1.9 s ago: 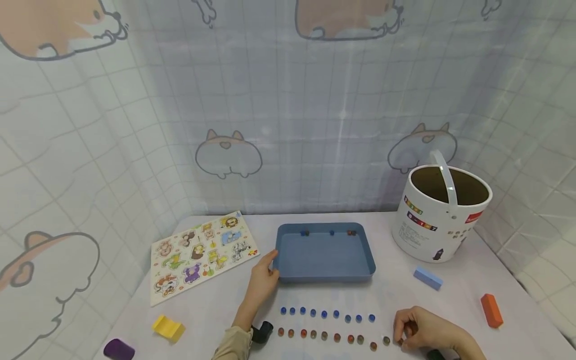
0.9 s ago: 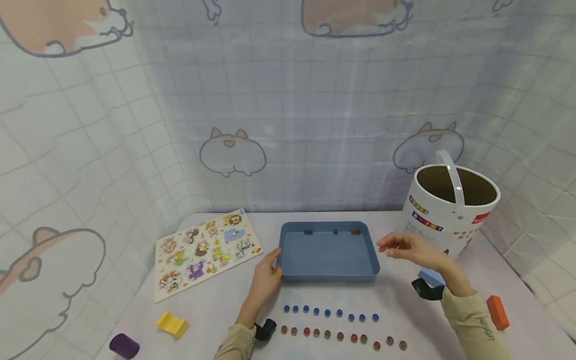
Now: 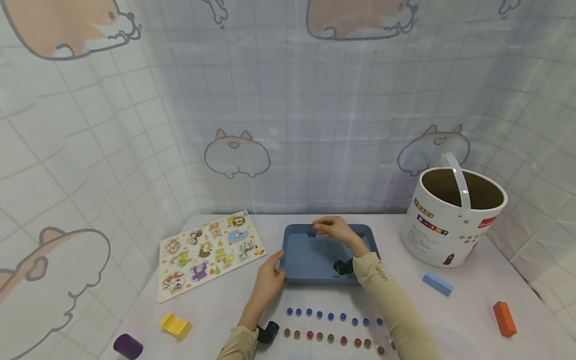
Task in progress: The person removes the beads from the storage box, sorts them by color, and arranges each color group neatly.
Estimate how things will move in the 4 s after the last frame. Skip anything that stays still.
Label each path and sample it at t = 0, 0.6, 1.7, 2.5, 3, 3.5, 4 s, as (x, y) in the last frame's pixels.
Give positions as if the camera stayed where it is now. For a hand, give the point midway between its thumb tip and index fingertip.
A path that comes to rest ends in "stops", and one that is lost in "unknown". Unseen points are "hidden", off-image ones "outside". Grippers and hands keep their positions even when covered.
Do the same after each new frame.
blue glass bead: (314, 235) hidden hidden (341, 237) (382, 287) (391, 322) (392, 325)
right hand: (308, 225) (301, 236) (280, 244) (334, 236) (376, 285) (386, 323) (385, 324)

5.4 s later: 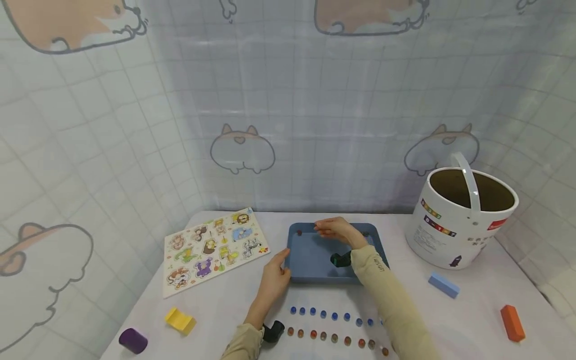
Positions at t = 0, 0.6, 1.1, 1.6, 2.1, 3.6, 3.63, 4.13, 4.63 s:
brownish-red glass bead: (299, 232) (299, 232) (299, 232) hidden hidden (410, 304) (411, 306) (423, 349) (425, 354)
right hand: (310, 225) (291, 235) (295, 232) (284, 237) (301, 225) (405, 307) (406, 310) (418, 349) unknown

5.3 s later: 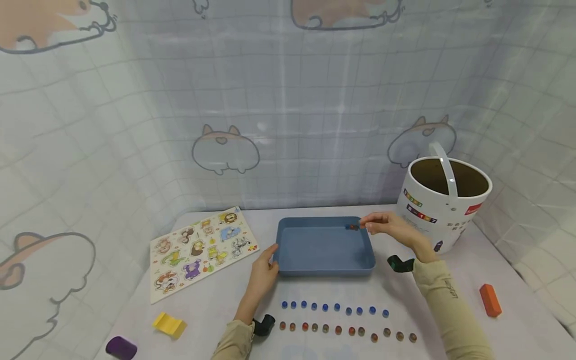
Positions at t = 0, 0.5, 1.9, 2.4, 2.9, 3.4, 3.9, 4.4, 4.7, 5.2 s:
blue glass bead: (347, 227) hidden hidden hidden hidden (333, 221) (383, 253) (398, 295) (395, 309) (394, 312)
right hand: (358, 228) (328, 222) (293, 229) (276, 233) (281, 227) (325, 219) (377, 254) (393, 298) (393, 313) (389, 317)

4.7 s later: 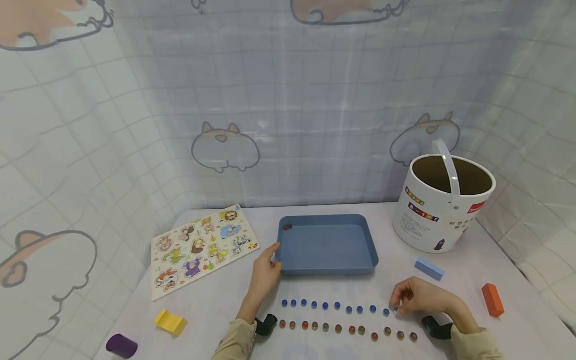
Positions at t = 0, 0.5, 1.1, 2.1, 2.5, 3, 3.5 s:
right hand: (393, 313) (389, 317) (382, 277) (288, 220) (284, 226) (276, 233) (287, 223)

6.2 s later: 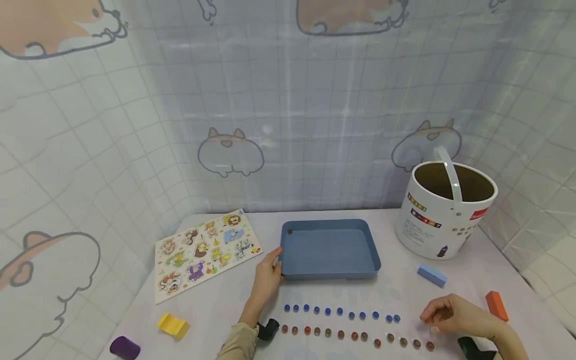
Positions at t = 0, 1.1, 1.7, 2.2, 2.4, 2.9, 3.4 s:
brownish-red glass bead: (290, 232) (290, 232) (290, 232) (287, 235) (287, 236) (293, 229) (346, 218)
right hand: (423, 327) (308, 226) (288, 230) (278, 235) (276, 238) (285, 229) (340, 219)

